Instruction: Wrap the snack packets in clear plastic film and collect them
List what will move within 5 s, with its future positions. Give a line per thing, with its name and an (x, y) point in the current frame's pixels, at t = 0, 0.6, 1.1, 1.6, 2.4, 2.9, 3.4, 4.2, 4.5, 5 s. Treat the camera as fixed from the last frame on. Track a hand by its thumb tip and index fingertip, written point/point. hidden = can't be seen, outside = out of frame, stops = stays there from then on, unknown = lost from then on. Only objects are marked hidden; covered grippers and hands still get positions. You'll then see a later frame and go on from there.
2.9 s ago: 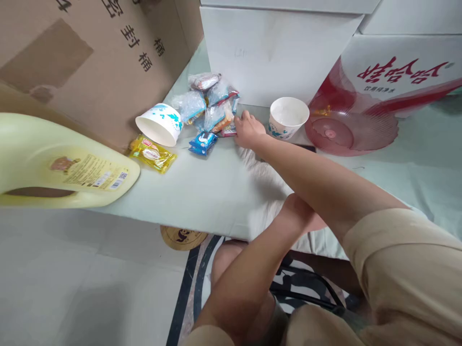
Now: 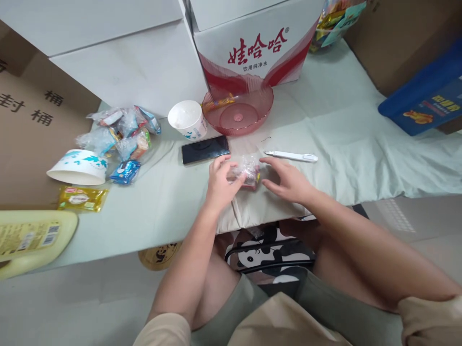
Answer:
pink snack packet: (248, 176) (252, 176) (252, 176) (252, 176) (278, 165) (254, 139) (239, 123) stops
yellow and black snack bar: (249, 164) (251, 174) (251, 174) (251, 174) (291, 166) (255, 129) (230, 103) (239, 109) stops
clear plastic film: (248, 169) (237, 175) (240, 177) (248, 197) (246, 196) (240, 197) (240, 196) (236, 198) (244, 191) (244, 190)
left hand: (248, 175)/(239, 166) (215, 168)/(214, 160) (219, 193)/(217, 197) (226, 188)/(223, 179) (209, 167)/(211, 170) (212, 170)/(212, 176) (213, 169)/(213, 174) (174, 161)/(174, 161) (226, 191)/(228, 183) (219, 194)/(220, 181)
right hand: (263, 181)/(257, 163) (291, 156)/(286, 140) (289, 189)/(278, 192) (270, 178)/(265, 162) (264, 180)/(268, 154) unknown

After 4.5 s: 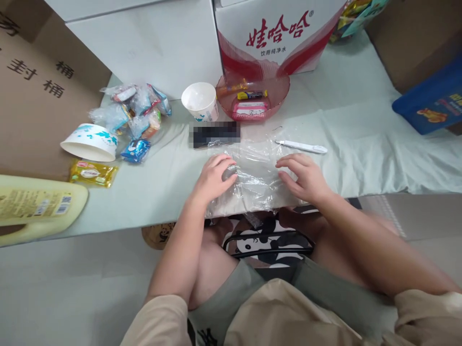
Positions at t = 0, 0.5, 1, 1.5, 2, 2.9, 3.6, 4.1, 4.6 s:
clear plastic film: (251, 177) (251, 177) (256, 181) (253, 189) (257, 169) (264, 176) (262, 167) (266, 157) (266, 164)
left hand: (234, 176)/(237, 168) (226, 179)/(228, 166) (213, 159)/(210, 159) (239, 161)/(233, 165) (231, 146)/(247, 152) (250, 170)/(242, 161) (243, 162)/(241, 155) (241, 161)/(232, 150) (268, 165)/(263, 166)
right hand: (279, 172)/(271, 169) (281, 173)/(278, 171) (293, 159)/(295, 160) (284, 168)/(282, 160) (269, 159)/(277, 166) (276, 168)/(280, 145) (283, 161)/(282, 155) (283, 158)/(289, 153) (270, 167)/(268, 170)

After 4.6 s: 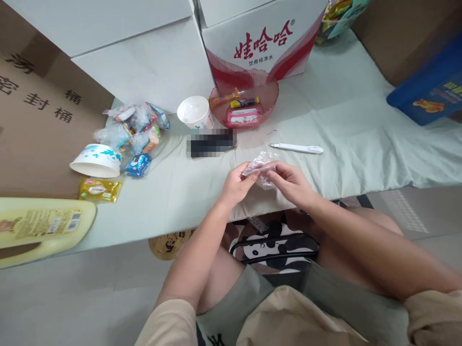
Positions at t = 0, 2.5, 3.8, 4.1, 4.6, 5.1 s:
white utility knife: (297, 148) (297, 148) (286, 147) (285, 142) (262, 160) (279, 155)
blue snack packet: (137, 165) hidden (228, 160) (230, 158) (240, 159) (225, 160)
clear plastic film: hidden hidden (231, 161) (231, 158) (242, 158) (228, 160)
right hand: (265, 172)/(263, 174) (248, 176)/(246, 175) (290, 152)/(286, 144) (284, 148)/(280, 144) (266, 164)/(258, 159) (282, 157)/(274, 153)

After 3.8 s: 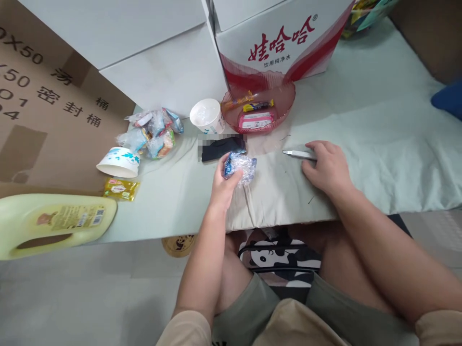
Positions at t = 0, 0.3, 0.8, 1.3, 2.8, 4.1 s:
white utility knife: (303, 155) (302, 150) (274, 169) (295, 163) (317, 154) (317, 154)
blue snack packet: (239, 166) (241, 165) (251, 166) (237, 165) (268, 174) (268, 174)
clear plastic film: (242, 168) (243, 166) (254, 165) (239, 165) (253, 175) (255, 185)
left hand: (246, 168)/(233, 155) (240, 167)/(231, 158) (254, 173)/(244, 156) (231, 170)/(224, 157) (234, 169)/(230, 163) (233, 184)/(224, 169)
right hand: (307, 160)/(303, 151) (301, 155)/(296, 151) (279, 173)/(271, 167) (298, 165)/(289, 160) (297, 168)/(284, 159) (281, 202)/(287, 206)

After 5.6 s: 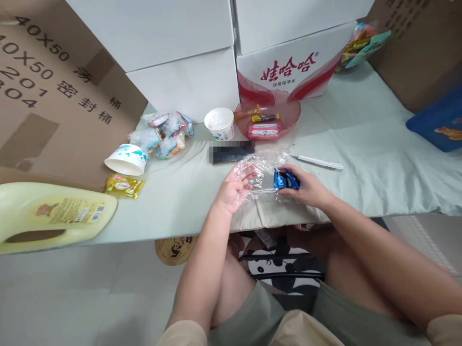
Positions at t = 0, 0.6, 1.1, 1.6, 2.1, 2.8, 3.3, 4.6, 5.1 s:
blue snack packet: (286, 180) (271, 106) (275, 118) stops
clear plastic film: (261, 175) (273, 181) (259, 178) (268, 191) (269, 189) (276, 191) (271, 195) (271, 186) (260, 188)
left hand: (244, 191)/(248, 164) (242, 185)/(244, 165) (241, 165)/(242, 169) unknown
right hand: (278, 189)/(277, 170) (264, 125)/(269, 100) (272, 201)/(261, 186) (301, 233)/(280, 222) (298, 218)/(292, 208) (317, 190)/(320, 176) (312, 204)/(302, 184) (273, 175)/(274, 174) (274, 180)/(274, 173)

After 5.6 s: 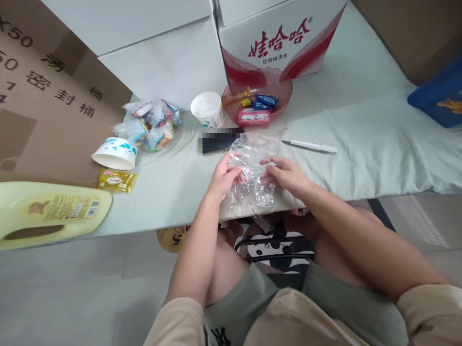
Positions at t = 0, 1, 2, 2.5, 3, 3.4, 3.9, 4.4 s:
clear plastic film: (252, 175) (251, 182) (254, 165) (251, 164) (249, 173) (254, 177) (254, 148) (258, 165)
left hand: (243, 167)/(241, 157) (234, 173)/(232, 169) (248, 162)/(241, 161) (242, 163)/(239, 158) (233, 166)/(237, 170) (247, 165)/(244, 163) (243, 158)/(239, 158) (248, 163)/(244, 160)
right hand: (262, 169)/(260, 164) (262, 172)/(261, 171) (260, 165)/(266, 163) (262, 166)/(260, 159) (263, 163)/(265, 158) (266, 174)/(269, 166) (267, 151)/(269, 145) (264, 163)/(262, 158)

